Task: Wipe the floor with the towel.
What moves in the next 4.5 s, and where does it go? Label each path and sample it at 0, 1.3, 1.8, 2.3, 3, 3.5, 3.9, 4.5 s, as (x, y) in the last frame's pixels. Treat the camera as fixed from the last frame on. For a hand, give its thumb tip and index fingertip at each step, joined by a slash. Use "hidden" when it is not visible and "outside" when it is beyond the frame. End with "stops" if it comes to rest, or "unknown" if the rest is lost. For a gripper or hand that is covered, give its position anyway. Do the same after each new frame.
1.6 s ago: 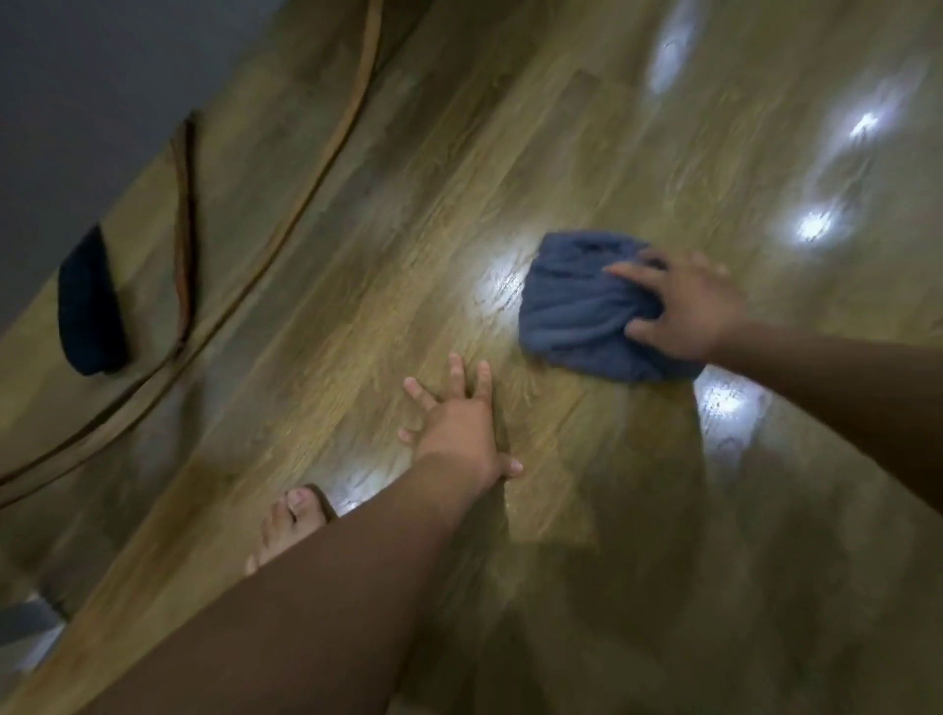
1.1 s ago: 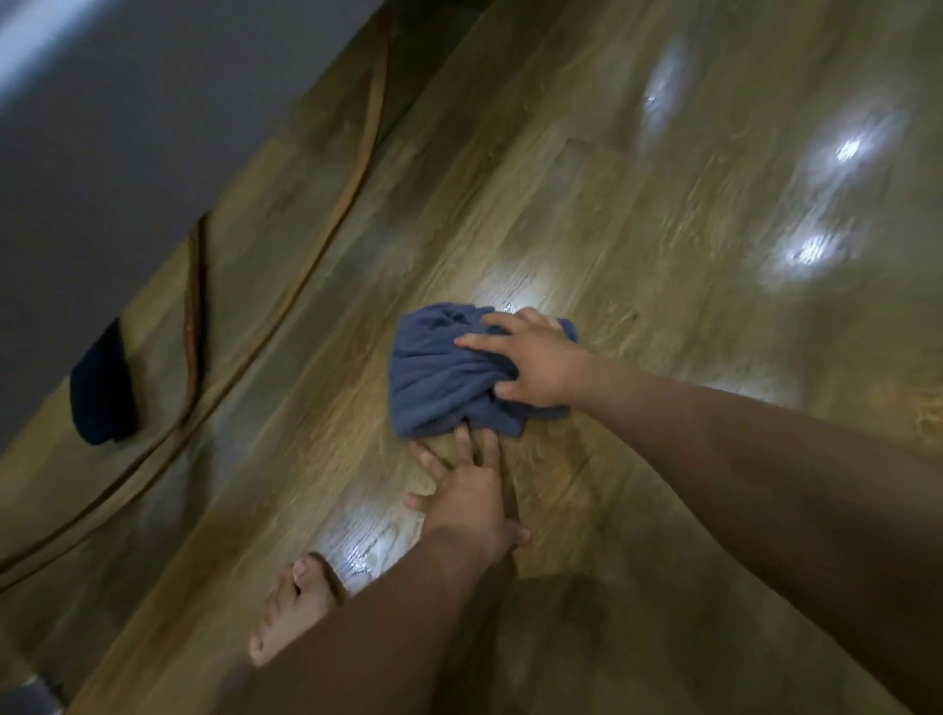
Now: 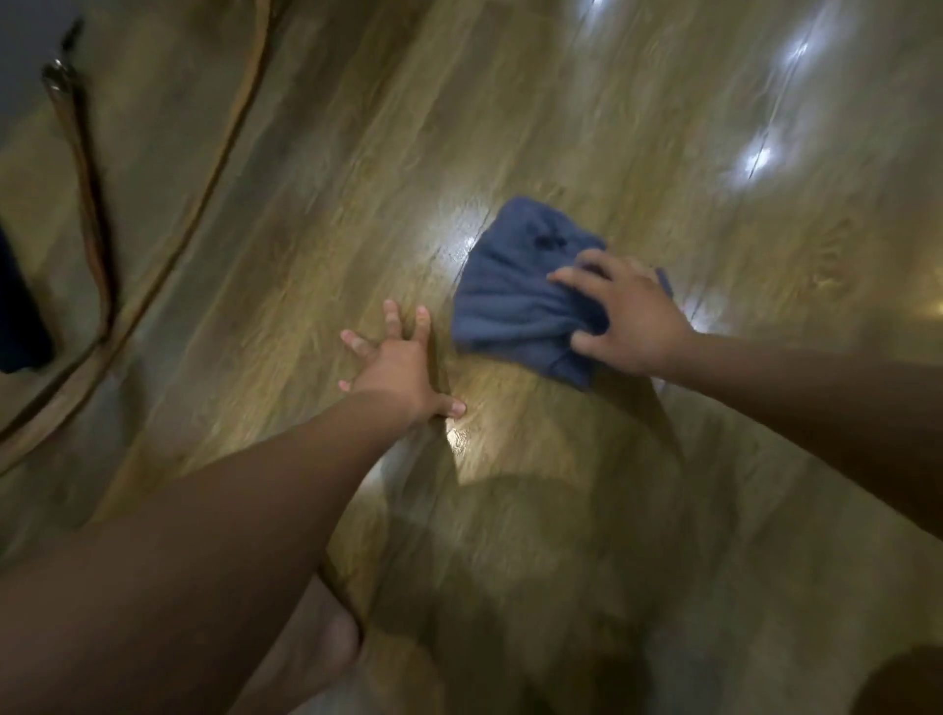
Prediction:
blue-gray towel: (538, 292) outside (602, 298) (934, 369) (603, 137) (561, 87) (751, 59) outside
left hand: (464, 412)/(421, 305) (579, 433)/(613, 312) (403, 408)/(392, 316) (521, 402)/(523, 279) (450, 269)/(476, 140) (447, 266)/(474, 137) (536, 168)/(574, 38) (561, 141)/(611, 61)
right hand: (571, 341)/(555, 278) (843, 458)/(872, 432) (568, 364)/(556, 320) (849, 388)/(897, 337) (602, 199)/(578, 174) (545, 168)/(532, 138) (687, 89)/(713, 58) outside

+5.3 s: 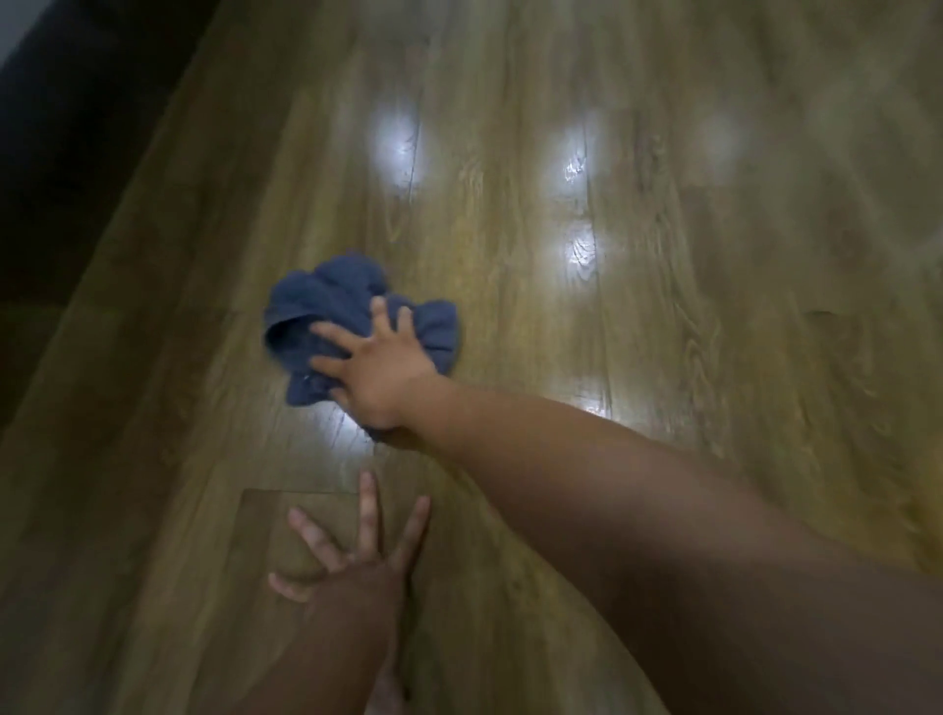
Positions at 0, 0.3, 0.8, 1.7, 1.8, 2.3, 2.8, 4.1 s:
blue-gray towel: (351, 330) (481, 264) (784, 324) (577, 361) (549, 283) (394, 245) (604, 243) (764, 338)
left hand: (399, 668)/(425, 505) (388, 623)/(421, 497) (399, 701)/(421, 491) (422, 440)/(399, 390) (424, 443)/(401, 393) (420, 460)/(400, 405) (420, 451)/(398, 398) (418, 445)/(378, 398)
right hand: (333, 390)/(321, 367) (465, 299)/(454, 271) (742, 339)/(757, 313) (559, 394)/(586, 320) (525, 304)/(551, 242) (407, 275)/(394, 240) (573, 259)/(613, 233) (739, 372)/(774, 342)

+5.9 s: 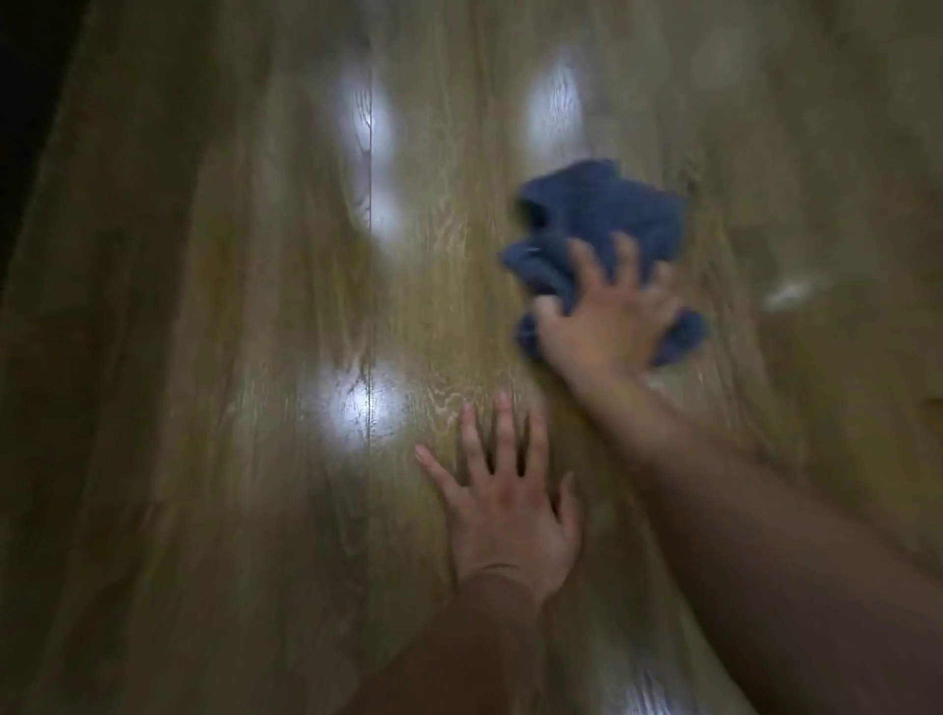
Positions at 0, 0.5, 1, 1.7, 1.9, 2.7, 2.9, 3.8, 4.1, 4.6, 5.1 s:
blue-gray towel: (601, 251) (406, 299) (880, 384) (635, 329) (762, 310) (893, 545) (890, 545) (888, 545) (892, 549) outside outside
left hand: (551, 471)/(518, 413) (559, 478)/(524, 418) (566, 478)/(527, 420) (564, 478)/(525, 420) (564, 477)/(525, 418) (567, 474)/(522, 412) (569, 471)/(524, 409) (559, 472)/(521, 413) (612, 561)/(538, 474) outside outside
right hand: (541, 296)/(576, 244) (419, 353)/(402, 294) (807, 414)/(859, 372) (671, 393)/(643, 329) (758, 365)/(768, 299) (858, 609)/(878, 555) (849, 610)/(874, 551) (840, 607)/(878, 545) (844, 605)/(877, 546) outside outside

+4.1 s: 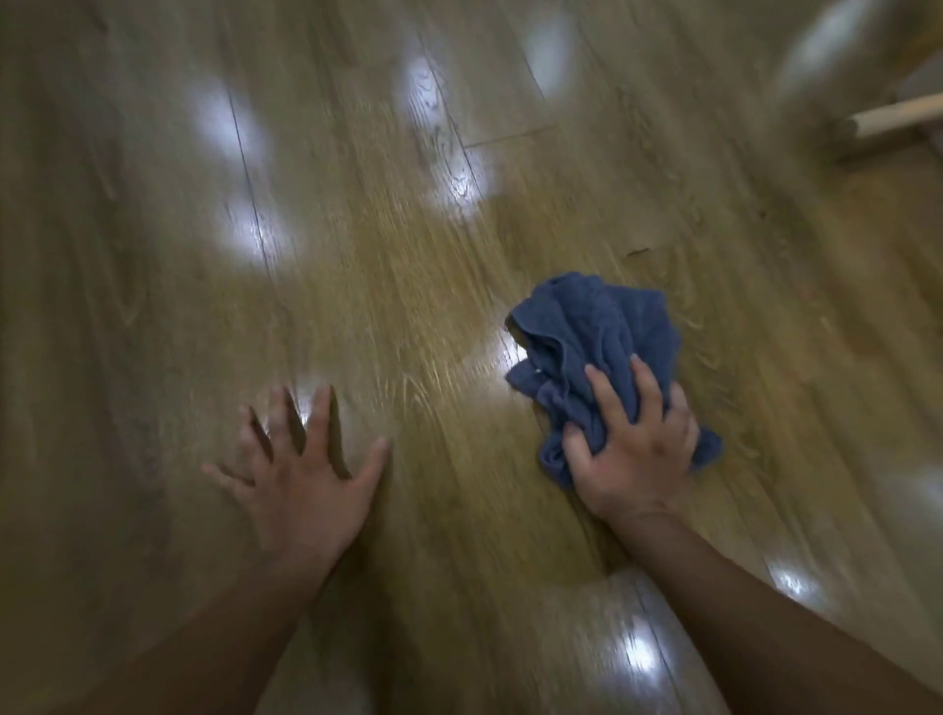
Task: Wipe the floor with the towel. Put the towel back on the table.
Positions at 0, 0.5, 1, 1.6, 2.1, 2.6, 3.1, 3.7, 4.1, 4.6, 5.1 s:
blue-gray towel: (601, 369) (596, 645) (594, 674) outside hidden hidden hidden hidden hidden hidden hidden
left hand: (384, 433)/(320, 382) outside/(389, 646) outside/(396, 650) outside unknown
right hand: (575, 421)/(596, 371) outside/(584, 651) outside/(593, 657) outside unknown

